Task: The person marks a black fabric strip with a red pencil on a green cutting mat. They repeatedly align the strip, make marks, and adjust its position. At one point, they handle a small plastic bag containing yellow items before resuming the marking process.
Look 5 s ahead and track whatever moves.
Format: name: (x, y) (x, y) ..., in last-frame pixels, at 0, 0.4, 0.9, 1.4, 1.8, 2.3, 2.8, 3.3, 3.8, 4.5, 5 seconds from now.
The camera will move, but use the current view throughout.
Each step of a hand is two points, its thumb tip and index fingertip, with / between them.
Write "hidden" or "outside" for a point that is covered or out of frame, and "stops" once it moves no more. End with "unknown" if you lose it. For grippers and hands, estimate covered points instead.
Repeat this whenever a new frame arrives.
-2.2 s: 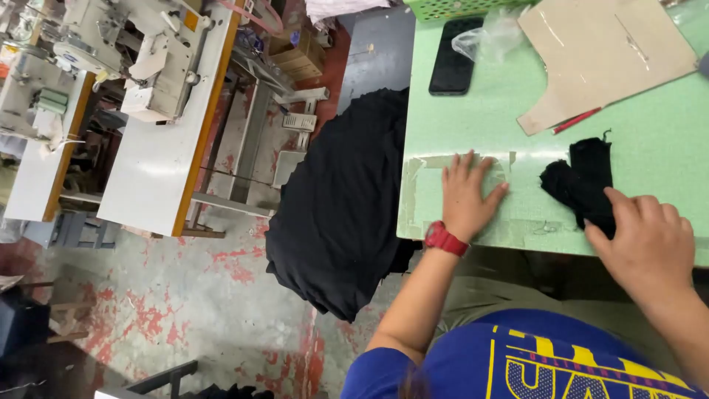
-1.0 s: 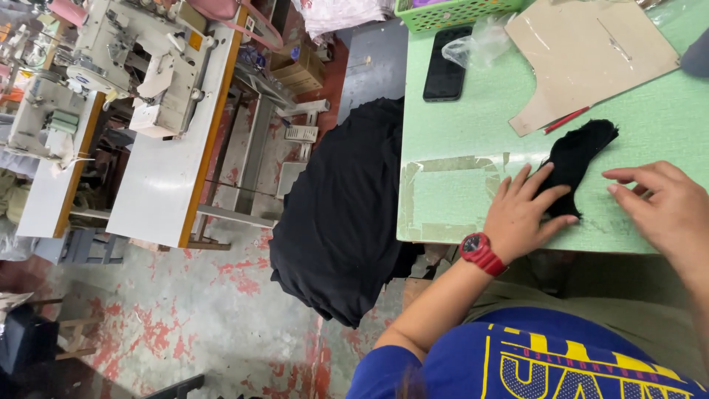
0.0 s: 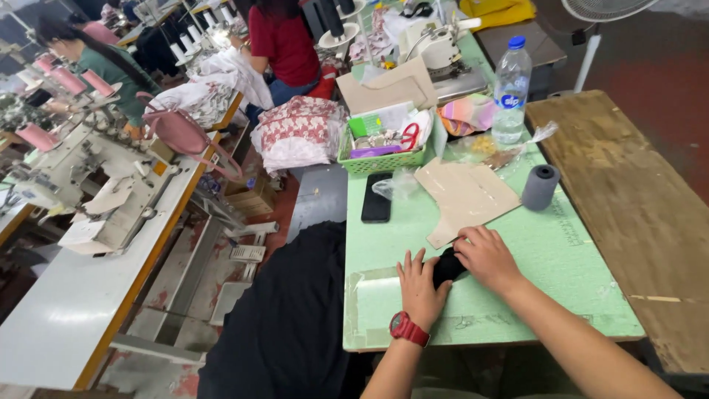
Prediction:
black fabric strip: hidden hidden (506, 303) (515, 311) (515, 326) (516, 327) (517, 323) (518, 325) (520, 325) (528, 329) (539, 337)
left hand: (449, 281)/(437, 260) (454, 276)/(448, 269) (497, 343)/(494, 325) (507, 352)/(504, 312) (499, 347)/(495, 320) (499, 334)/(491, 324) (490, 322)/(485, 323) (488, 319)/(479, 321) (490, 323)/(480, 321) (510, 297)/(506, 296) (529, 317)/(545, 307)
right hand: (458, 255)/(458, 250) (475, 260)/(472, 253) (534, 291)/(537, 287) (550, 353)/(548, 309) (550, 355)/(548, 318) (558, 347)/(552, 320) (561, 331)/(561, 323) (559, 329)/(568, 327) (557, 328)/(540, 312) (554, 371)/(547, 349) (552, 375)/(541, 366)

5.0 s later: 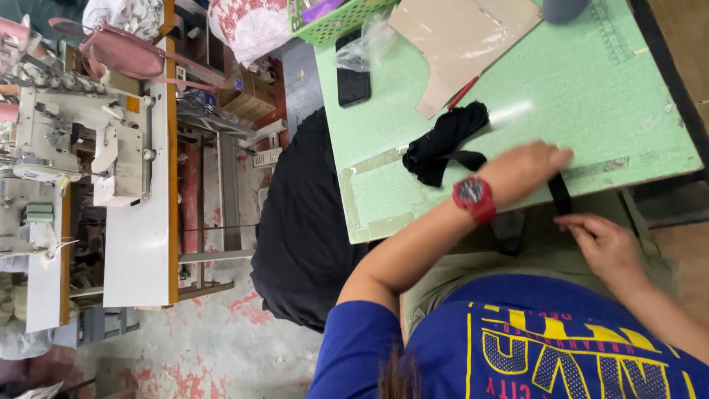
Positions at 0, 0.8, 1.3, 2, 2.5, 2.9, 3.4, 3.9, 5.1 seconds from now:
black fabric strip: (558, 191) (504, 165) (514, 174) (492, 182) (496, 169) (504, 164) (502, 168) (484, 176) (488, 183)
red pencil: (462, 93) (462, 93) (462, 93) (457, 100) (563, 86) (562, 121) (552, 139) (565, 141) (517, 167)
left hand: (546, 172)/(566, 157) (467, 160)/(465, 157) (505, 195)/(494, 168) (486, 210)/(473, 185) (524, 213)/(511, 170) (545, 214)/(533, 162) (548, 212)/(535, 161) (477, 234)/(466, 206) (483, 234)/(475, 205)
right hand: (572, 227)/(560, 220) (558, 170)/(550, 158) (563, 169)/(564, 166) (480, 98)/(466, 93) (558, 94)/(557, 111) (550, 133)/(552, 130) (541, 146)/(553, 147) (541, 138)/(542, 149) (509, 177)/(522, 179)

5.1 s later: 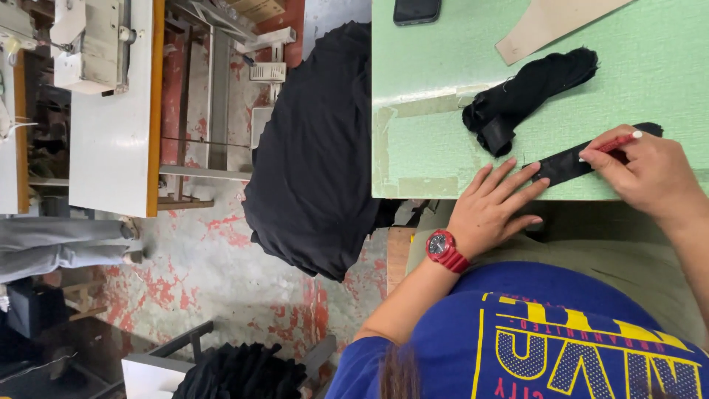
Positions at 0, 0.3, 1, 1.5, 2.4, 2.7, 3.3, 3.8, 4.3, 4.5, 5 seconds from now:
black fabric strip: (582, 160) (580, 157) (584, 153) (620, 87) (640, 74) stops
black fabric strip: hidden hidden hidden hidden (571, 178) (575, 214) (616, 173) (602, 180) (583, 177) stops
red pencil: (612, 145) (598, 145) (646, 128) (701, 62) (700, 175) (658, 183) (687, 168) (704, 195) (693, 171) (688, 173) (686, 146)
left hand: (540, 215)/(546, 181) (539, 214)/(545, 179) (544, 216)/(547, 177) (502, 143)/(493, 118) (555, 172)/(573, 190) (589, 205)/(586, 222) (597, 172)/(602, 169) (562, 192)/(569, 189) (547, 189)/(537, 187) (544, 185)/(525, 185) (544, 181)/(523, 175)
right hand: (586, 154)/(596, 159) (579, 152)/(596, 150) (610, 137)/(634, 137) (664, 56)/(665, 42) (606, 204)/(622, 176) (590, 203)/(636, 187) (625, 183)/(649, 175) (641, 194)/(664, 208) (634, 174)/(645, 166) (636, 172)/(651, 165) (629, 174)/(654, 156)

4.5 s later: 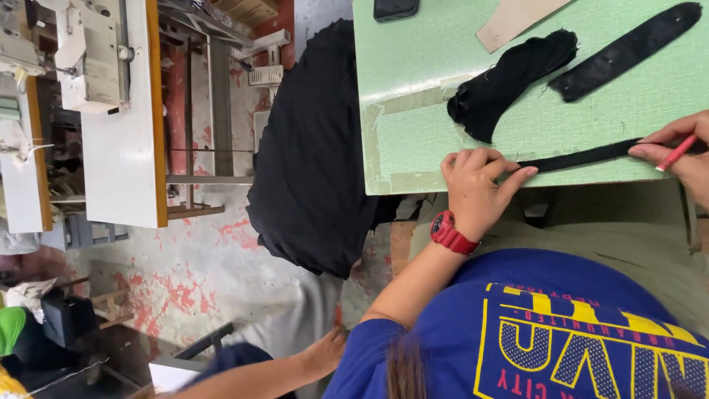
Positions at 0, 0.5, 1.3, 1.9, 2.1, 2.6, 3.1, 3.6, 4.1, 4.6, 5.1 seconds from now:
black fabric strip: (576, 158) (579, 157) (622, 165) (677, 196) (648, 149) (635, 113) (582, 142) (573, 142) (574, 142) (546, 152) (585, 138)
red pencil: (681, 149) (677, 121) (666, 197) (675, 234) outside (688, 133) outside (673, 117) (656, 121) (612, 102) (541, 143)
left hand: (533, 171)/(515, 172) (534, 167)/(513, 162) (588, 133)/(570, 132) (661, 181)/(657, 181) (559, 120)/(551, 124) (590, 123)/(625, 95) (551, 149)/(530, 119) (615, 200)/(625, 142) (616, 197)/(624, 141) (512, 205)/(514, 162) (517, 208)/(519, 161)
right hand: (633, 150)/(649, 142) (627, 152)/(652, 131) (640, 198)/(645, 189) (656, 224)/(663, 219) (681, 199)/(683, 188) (642, 151)/(667, 124) (707, 77)/(697, 68) (632, 118)/(648, 113) (618, 125)/(637, 125) (590, 102)/(596, 105) (521, 148)/(532, 149)

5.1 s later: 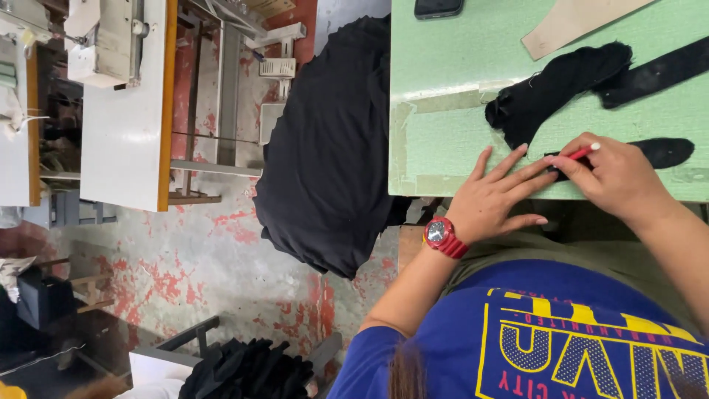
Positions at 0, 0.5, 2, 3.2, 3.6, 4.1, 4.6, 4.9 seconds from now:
black fabric strip: (634, 154) (593, 160) (664, 70) (677, 63) stops
black fabric strip: hidden hidden hidden (695, 158) (655, 161) (651, 162) (660, 172) (642, 165)
red pencil: (575, 156) (623, 148) outside outside outside outside outside outside
left hand: (546, 220)/(554, 173) (546, 217)/(555, 171) (618, 97)/(601, 107) (614, 173)/(632, 159) (589, 170)/(607, 163) (596, 171)/(606, 163) (618, 172)/(611, 143) (664, 223)/(698, 172)
right hand: (555, 160)/(564, 162) (597, 153)/(603, 158) outside outside outside (708, 172)/(708, 161) outside outside

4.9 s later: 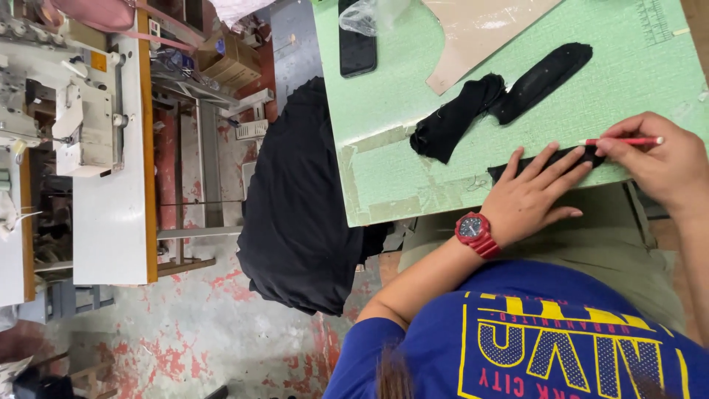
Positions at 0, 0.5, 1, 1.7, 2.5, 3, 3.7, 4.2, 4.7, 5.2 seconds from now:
black fabric strip: (545, 165) (544, 163) (544, 164) (561, 161) (529, 170) (537, 170) (549, 169) (548, 75) (560, 79) (560, 79)
black fabric strip: hidden hidden hidden hidden hidden hidden hidden hidden (473, 124) (605, 172)
red pencil: (623, 142) (622, 144) (666, 116) (524, 162) (568, 154) (581, 154) (642, 101) (621, 1) (515, 95) (680, 160)
left hand: (581, 210)/(588, 163) (578, 203)/(590, 164) (577, 212)/(582, 167) (503, 224)/(508, 185) (502, 223)/(506, 187) (504, 223)/(506, 189) (507, 166)/(488, 167) (502, 103)/(483, 100) (475, 140)/(454, 122) (588, 201)/(592, 159)
right hand: (600, 140)/(606, 136) (600, 143)/(608, 146) (651, 106)/(643, 129) (510, 170)/(513, 169) (546, 161)/(564, 161) (564, 157)/(581, 159) (595, 141)/(627, 132) (577, 42)/(608, 33) (489, 106)/(509, 107) (633, 149)/(658, 167)

